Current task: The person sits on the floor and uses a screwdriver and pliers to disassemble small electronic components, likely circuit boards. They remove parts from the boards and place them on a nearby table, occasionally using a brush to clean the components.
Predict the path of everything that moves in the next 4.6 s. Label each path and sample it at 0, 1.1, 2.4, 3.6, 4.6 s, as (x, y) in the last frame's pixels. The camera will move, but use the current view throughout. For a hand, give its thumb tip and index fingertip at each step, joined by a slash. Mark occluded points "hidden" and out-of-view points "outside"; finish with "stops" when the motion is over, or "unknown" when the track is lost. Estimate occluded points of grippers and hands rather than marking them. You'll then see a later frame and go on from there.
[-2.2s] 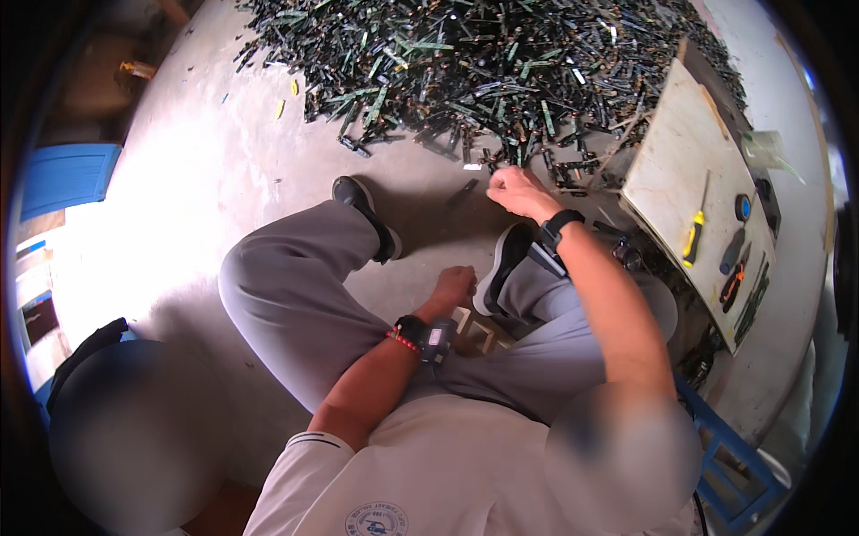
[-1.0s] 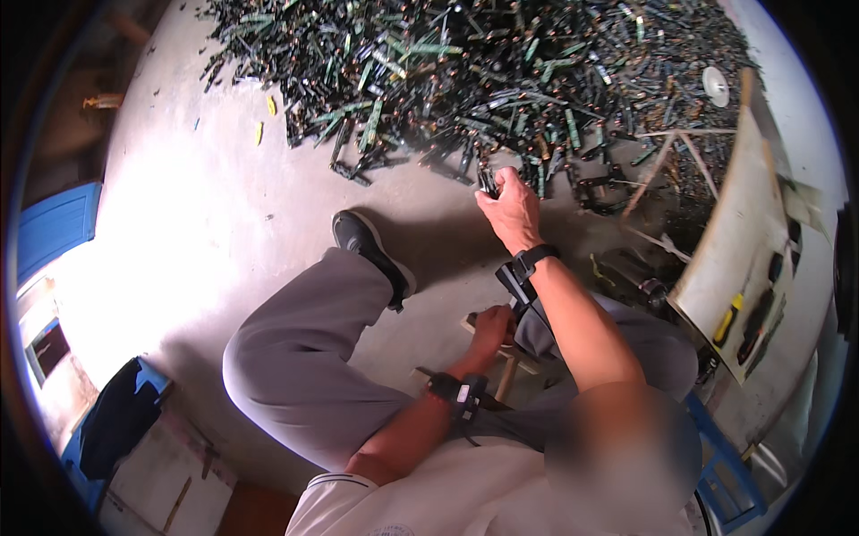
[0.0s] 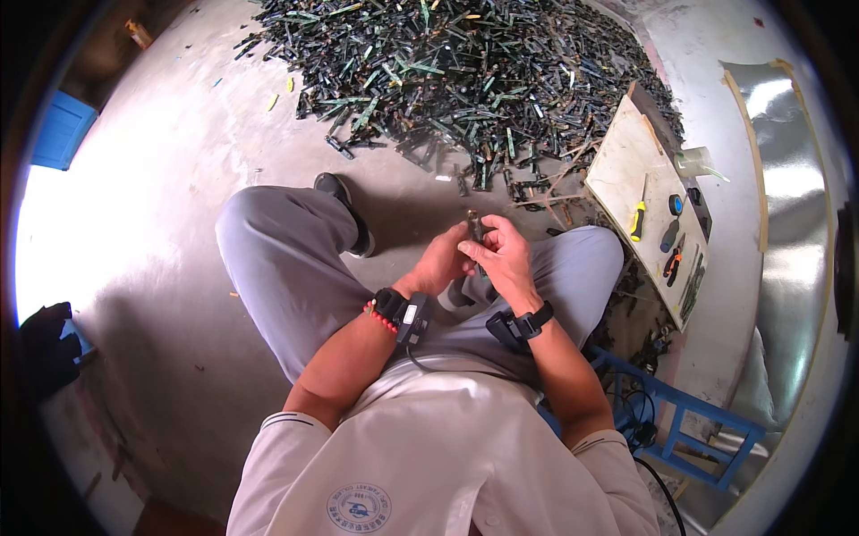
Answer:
small black circuit board strip: (476, 233) (475, 238) (480, 236) (482, 246) (483, 249)
left hand: (464, 224)/(485, 231) (465, 225)/(480, 240) (471, 222)/(499, 235) (475, 229)/(496, 245) (478, 236)/(497, 252)
right hand: (463, 243)/(475, 223) (472, 256)/(483, 229) (482, 258)/(495, 232) (483, 258)/(500, 222) (480, 259)/(494, 222)

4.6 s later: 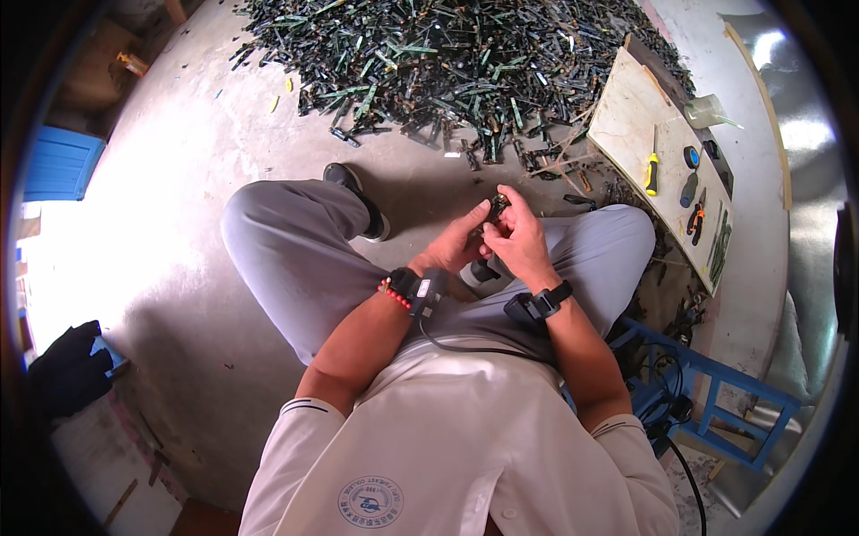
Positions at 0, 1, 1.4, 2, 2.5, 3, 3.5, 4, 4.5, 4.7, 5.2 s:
small black circuit board strip: (490, 217) (490, 220) (491, 222) (491, 223) (492, 220) (489, 220) (488, 219) (481, 220) (472, 220) (481, 225) (481, 218)
orange and black needle-nose pliers: (698, 216) (698, 216) (698, 216) (698, 216) (698, 216) (698, 216) (698, 216) (698, 216) (698, 216) (704, 216) (717, 215)
left hand: (484, 204)/(506, 220) (481, 199)/(496, 229) (482, 204)/(494, 236) (482, 204)/(492, 235) (483, 203)/(492, 233) (483, 202)/(493, 232) (480, 200)/(491, 230) (476, 201)/(485, 230) stops
right hand: (487, 227)/(498, 188) (501, 214)/(499, 191) (500, 215)/(496, 196) (541, 200)/(543, 186) (645, 165)/(663, 172) (643, 157)/(657, 165) (645, 157)/(654, 167) (641, 157)/(648, 167) (698, 192)/(707, 200) (692, 213)/(698, 229) (719, 215)/(706, 215)

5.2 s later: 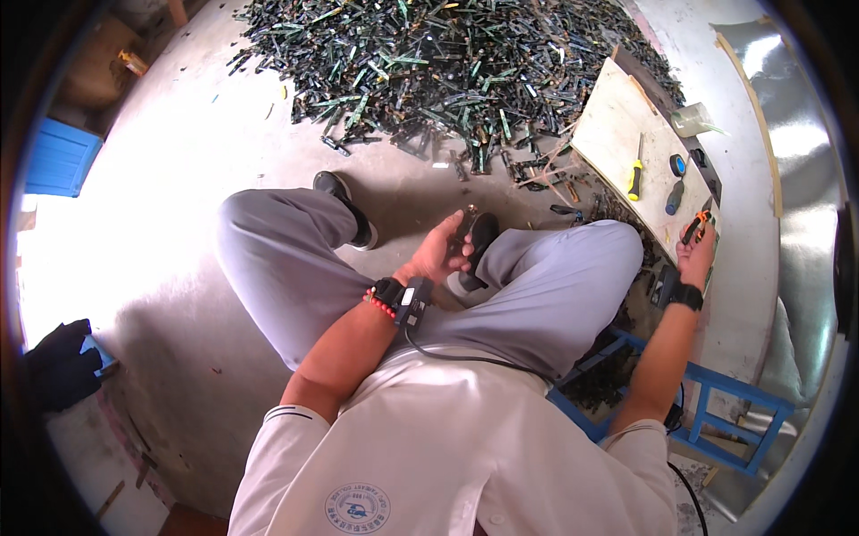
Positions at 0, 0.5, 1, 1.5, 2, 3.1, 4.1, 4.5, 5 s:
orange and black needle-nose pliers: (701, 220) (629, 218) (533, 249) (496, 267) (497, 264) (501, 263) (510, 263) stops
left hand: (458, 208)/(467, 238) (466, 206)/(475, 236) (466, 207)/(475, 237) (467, 208)/(476, 238) (471, 209)/(480, 240) (475, 212)/(479, 244) (477, 212)/(478, 246) (479, 215)/(476, 242) (481, 218)/(473, 244)
right hand: (705, 222)/(692, 222) (654, 237)/(611, 209) (541, 258)/(519, 246) (515, 292)/(490, 282) (518, 284)/(491, 278) (517, 286)/(497, 277) (529, 281)/(510, 282) stops

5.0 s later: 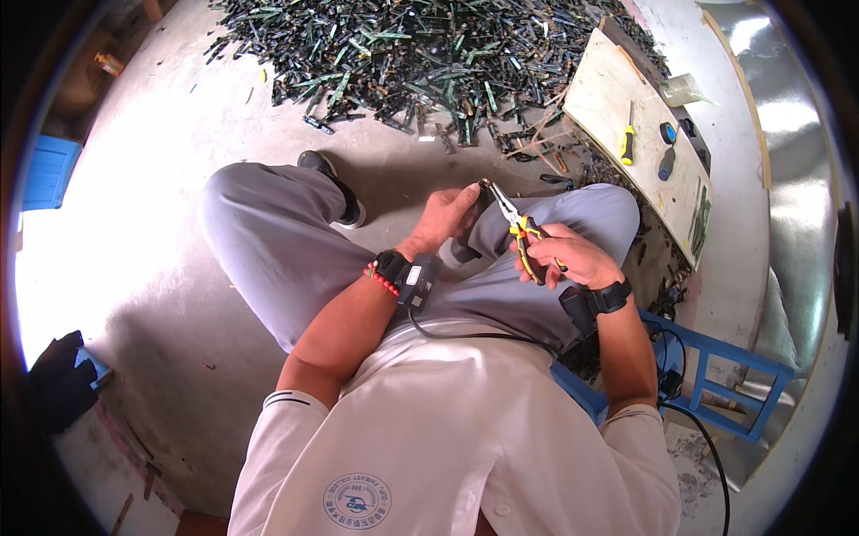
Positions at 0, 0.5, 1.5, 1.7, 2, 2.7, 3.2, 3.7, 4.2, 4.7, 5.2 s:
left hand: (477, 187)/(469, 213) (478, 188)/(471, 215) (481, 190)/(473, 217) (480, 190)/(473, 216) (482, 191)/(474, 216) (485, 201)/(470, 209) (486, 206)/(468, 211) (489, 209)/(469, 214) (488, 209)/(469, 217) (476, 184)/(472, 207) (452, 177)/(460, 211)
right hand: (531, 247)/(515, 249) (531, 247)/(518, 249) (532, 247)/(518, 250) (532, 246)/(518, 248) (531, 244)/(521, 249) (539, 241)/(528, 252) (545, 239)/(533, 255) (553, 240)/(534, 254) (552, 247)/(532, 255) (543, 259)/(537, 253) (533, 256)/(537, 243)

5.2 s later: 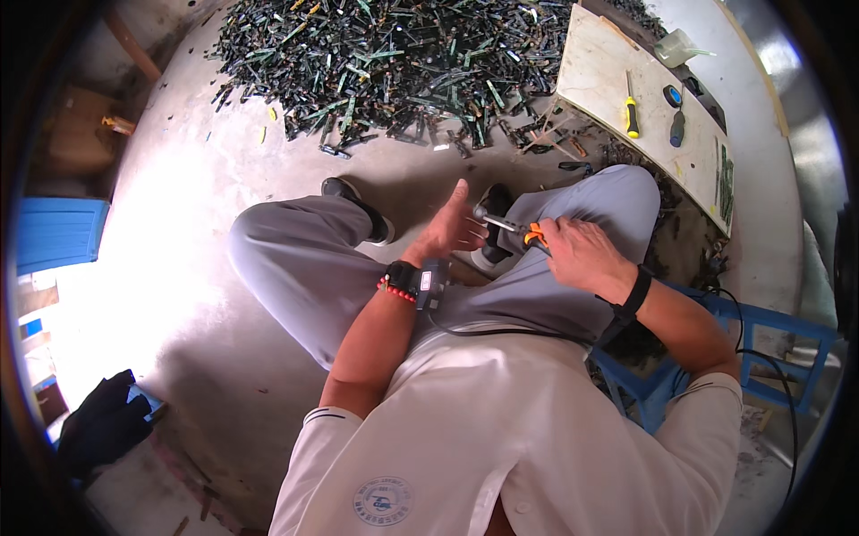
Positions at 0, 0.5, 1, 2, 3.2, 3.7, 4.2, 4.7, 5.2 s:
small black circuit board strip: (479, 212) (471, 214) (465, 194) (450, 184) (472, 190) (475, 193) stops
orange and black needle-nose pliers: (530, 233) (509, 244) (508, 251) (502, 262) (513, 259) (521, 254) stops
left hand: (463, 182)/(480, 214) (472, 204)/(473, 207) (461, 179)/(473, 198) (448, 175)/(461, 185) (464, 173)/(482, 197) (471, 177)/(487, 202) stops
right hand: (553, 248)/(555, 235) (533, 256)/(531, 243) (520, 273)/(514, 274) (519, 290)/(495, 282) (535, 281)/(510, 284) (540, 279)/(519, 280) (535, 283)/(540, 284) (541, 275)/(543, 269) (542, 273)/(545, 262)

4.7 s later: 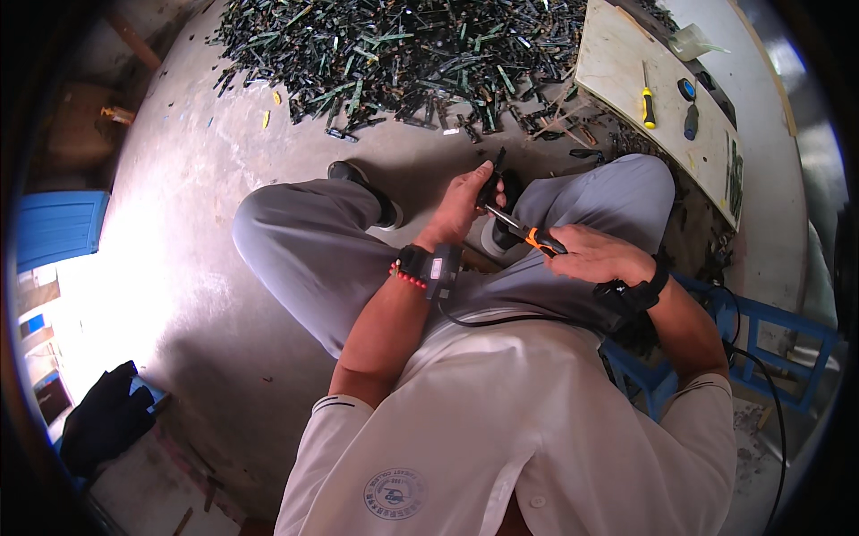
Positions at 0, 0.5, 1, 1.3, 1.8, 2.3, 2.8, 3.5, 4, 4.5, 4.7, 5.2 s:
small black circuit board strip: (490, 180) (491, 181) (490, 182) (488, 182) (490, 179) (491, 173) (492, 179) (486, 204) (472, 210) (469, 207) (472, 204) (476, 194)
orange and black needle-nose pliers: (533, 236) (531, 236) (528, 233) (527, 231) (526, 232) (535, 231) (547, 219) (540, 216) (523, 216) (526, 208) (528, 203) (523, 194)
left hand: (488, 163)/(502, 188) (489, 164)/(500, 189) (488, 165)/(498, 189) (487, 165)/(497, 188) (489, 164)/(496, 186) (485, 160)/(498, 184) (477, 161)/(494, 198) (463, 170)/(477, 217) (457, 179)/(459, 210) (457, 201)/(462, 219) (460, 202)/(468, 219) (466, 204)/(474, 222)
right hand: (556, 261)/(557, 255) (557, 259)/(560, 249) (554, 259)/(557, 247) (546, 254)/(554, 245) (548, 252)/(555, 241) (553, 256)/(558, 235) (571, 230)/(570, 219) (564, 218)/(558, 206) (549, 216)/(542, 202) (552, 212)/(544, 199) (554, 209)/(548, 199) (537, 219)/(531, 217)

